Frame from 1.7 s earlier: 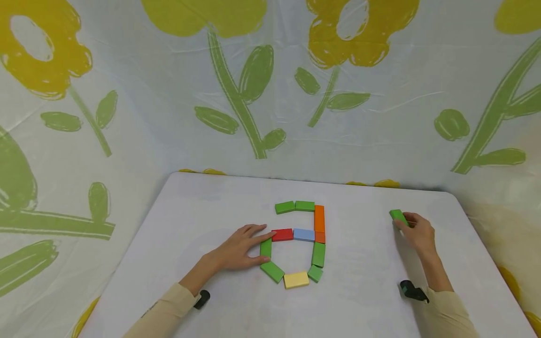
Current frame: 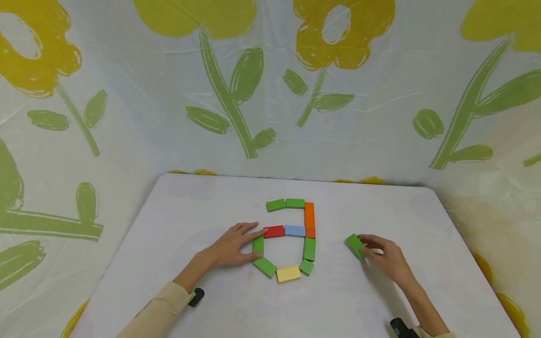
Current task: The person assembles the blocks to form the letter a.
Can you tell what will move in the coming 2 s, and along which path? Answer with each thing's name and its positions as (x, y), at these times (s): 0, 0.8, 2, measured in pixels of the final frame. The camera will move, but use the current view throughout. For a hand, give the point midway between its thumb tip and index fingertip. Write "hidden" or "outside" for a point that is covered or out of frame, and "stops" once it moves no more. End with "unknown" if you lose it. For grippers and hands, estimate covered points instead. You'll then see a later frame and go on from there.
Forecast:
green rectangular block: (355, 246) (334, 270) (323, 279)
right hand: (362, 244) (339, 267) (325, 276)

